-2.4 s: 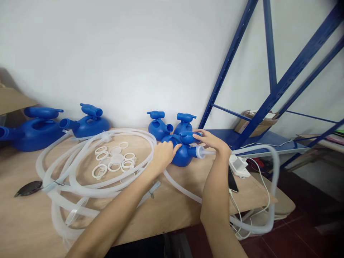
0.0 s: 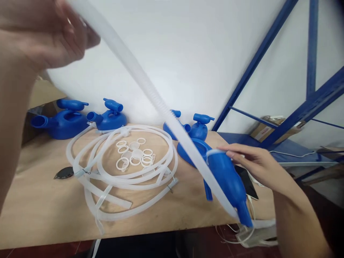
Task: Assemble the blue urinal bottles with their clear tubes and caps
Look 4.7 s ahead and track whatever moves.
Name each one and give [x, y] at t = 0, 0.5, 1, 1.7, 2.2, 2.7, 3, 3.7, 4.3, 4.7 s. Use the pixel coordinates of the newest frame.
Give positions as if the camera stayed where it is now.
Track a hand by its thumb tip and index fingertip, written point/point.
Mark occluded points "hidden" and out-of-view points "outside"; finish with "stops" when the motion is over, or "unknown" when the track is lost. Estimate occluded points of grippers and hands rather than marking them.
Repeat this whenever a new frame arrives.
blue funnel attachment: [228, 183] outside [334, 227] hidden hidden [162, 135] [164, 128] [162, 127] [136, 129] [141, 134]
clear corrugated tube: [250, 168] [234, 157] [224, 207] outside [222, 179] [260, 245] [243, 232] stops
clear plastic cap: [216, 152] [261, 244] [299, 189] hidden hidden [169, 124] [172, 123] [183, 120] [163, 129] hidden
right hand: [225, 152]/[216, 149] [259, 228]/[252, 241] [319, 197]/[302, 184] unknown

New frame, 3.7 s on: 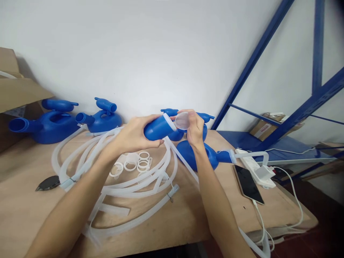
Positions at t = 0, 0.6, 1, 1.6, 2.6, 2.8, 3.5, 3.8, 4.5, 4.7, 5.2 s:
blue urinal bottle: [204, 156] [204, 156] [204, 156] [204, 156] [204, 156] [204, 156] [201, 158] [205, 159] [208, 161] [210, 161] [207, 159]
blue funnel attachment: [158, 128] [129, 131] [135, 136] [131, 138] [119, 137] [115, 137] [166, 130] [189, 135] [195, 138] [195, 136] [194, 134]
clear corrugated tube: [264, 252] [264, 252] [264, 252] [264, 252] [264, 252] [264, 252] [264, 252] [264, 252] outside [230, 209] outside
clear plastic cap: [182, 120] [160, 130] hidden hidden [147, 146] [147, 146] hidden hidden hidden hidden hidden
white plastic ring: [232, 156] [232, 156] [232, 156] [232, 156] [232, 156] [232, 156] [232, 155] hidden hidden hidden [246, 161]
left hand: [163, 141]/[166, 120] [137, 128]/[139, 116] [143, 134]/[147, 122] [138, 141]/[142, 128] unknown
right hand: [188, 111]/[174, 113] [155, 128]/[161, 118] [144, 142]/[145, 142] [149, 139]/[144, 133] [150, 154]/[147, 147] [171, 149]/[170, 138] [223, 154]/[222, 146] [219, 154]/[219, 153] [219, 154]/[216, 152] [219, 153]/[216, 152] [225, 164]/[225, 144]

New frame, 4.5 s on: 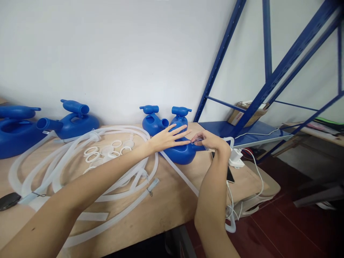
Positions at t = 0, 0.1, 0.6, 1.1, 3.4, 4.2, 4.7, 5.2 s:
blue urinal bottle: [180, 152] [182, 152] [182, 150] [181, 150] [171, 155] stops
clear corrugated tube: [232, 229] [198, 192] [213, 257] [212, 257] [171, 168] hidden outside outside
left hand: [173, 140]/[189, 142] [173, 143]/[190, 136] [174, 146]/[173, 129] [174, 145]/[174, 135] [205, 214]/[191, 194] unknown
right hand: [194, 144]/[192, 143] [194, 143]/[192, 142] [201, 152]/[199, 134] [209, 150]/[198, 137] unknown

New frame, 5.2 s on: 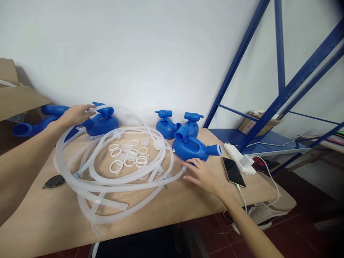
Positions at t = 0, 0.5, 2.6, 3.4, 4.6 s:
blue urinal bottle: [189, 149] [189, 149] [189, 149] [194, 150] [205, 136]
blue funnel attachment: [185, 132] [185, 132] [185, 132] [189, 130] [209, 122]
clear corrugated tube: [59, 150] [63, 165] [99, 185] stops
left hand: [95, 111]/[94, 106] [101, 123]/[97, 116] [168, 166]/[173, 154] [80, 188]/[85, 169] [85, 197]/[84, 172]
right hand: [183, 175]/[181, 163] [186, 167]/[180, 162] [156, 138]/[156, 141] [206, 149]/[210, 142] [205, 124]/[216, 118]

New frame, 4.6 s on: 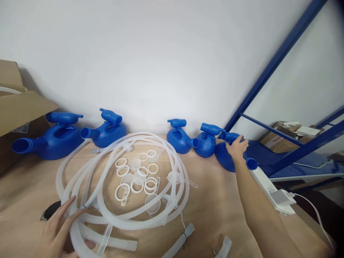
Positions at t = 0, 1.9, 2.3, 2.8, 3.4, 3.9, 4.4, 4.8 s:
blue urinal bottle: [205, 145] [216, 200] [218, 210] [220, 210] [216, 206] stops
blue funnel attachment: [211, 129] [212, 165] [215, 169] [213, 167] [213, 166] [220, 170] [192, 177] [176, 167]
white plastic ring: hidden [143, 174] [162, 171] [177, 195] [169, 188] [168, 185] [174, 182] [155, 170]
left hand: [86, 232]/[85, 209] [145, 174]/[142, 176] [168, 168]/[166, 165] [182, 199]/[187, 178] [172, 188]/[177, 172] [169, 186]/[174, 168] [176, 185]/[177, 159] [160, 182]/[160, 155]
right hand: [227, 141]/[243, 135] [209, 169]/[204, 156] [210, 174]/[211, 158] [214, 175]/[207, 158] [215, 174]/[213, 154] [216, 175]/[216, 160] [189, 188]/[186, 160] [173, 178]/[169, 149]

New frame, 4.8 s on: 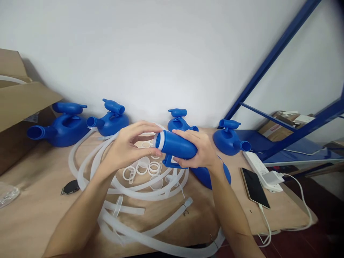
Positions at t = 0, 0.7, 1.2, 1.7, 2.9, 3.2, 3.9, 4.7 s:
blue urinal bottle: [207, 174] [207, 174] [207, 174] [207, 174] [211, 169] [211, 170] [208, 168] [213, 169]
blue funnel attachment: [177, 145] [177, 145] [142, 147] [141, 149] [141, 150] [141, 150] [141, 150] [137, 149]
white plastic ring: [161, 140] [165, 142] [137, 139] [130, 155] [133, 157] [133, 157] [133, 157] [127, 158]
white plastic ring: hidden hidden [156, 154] [158, 148] [189, 142] [189, 149] [189, 151] [186, 148]
left hand: [164, 155]/[164, 133] [167, 154]/[169, 135] [143, 144]/[140, 137] [140, 153]/[140, 141] [194, 146]/[193, 142] [197, 154]/[197, 147] [199, 157]/[196, 146] [142, 152]/[142, 138]
right hand: [175, 156]/[171, 130] [174, 156]/[167, 137] [162, 154]/[162, 151] [159, 152]/[159, 152] [211, 162]/[207, 154] [212, 163]/[206, 154] [209, 162]/[205, 154] [181, 163]/[172, 163]

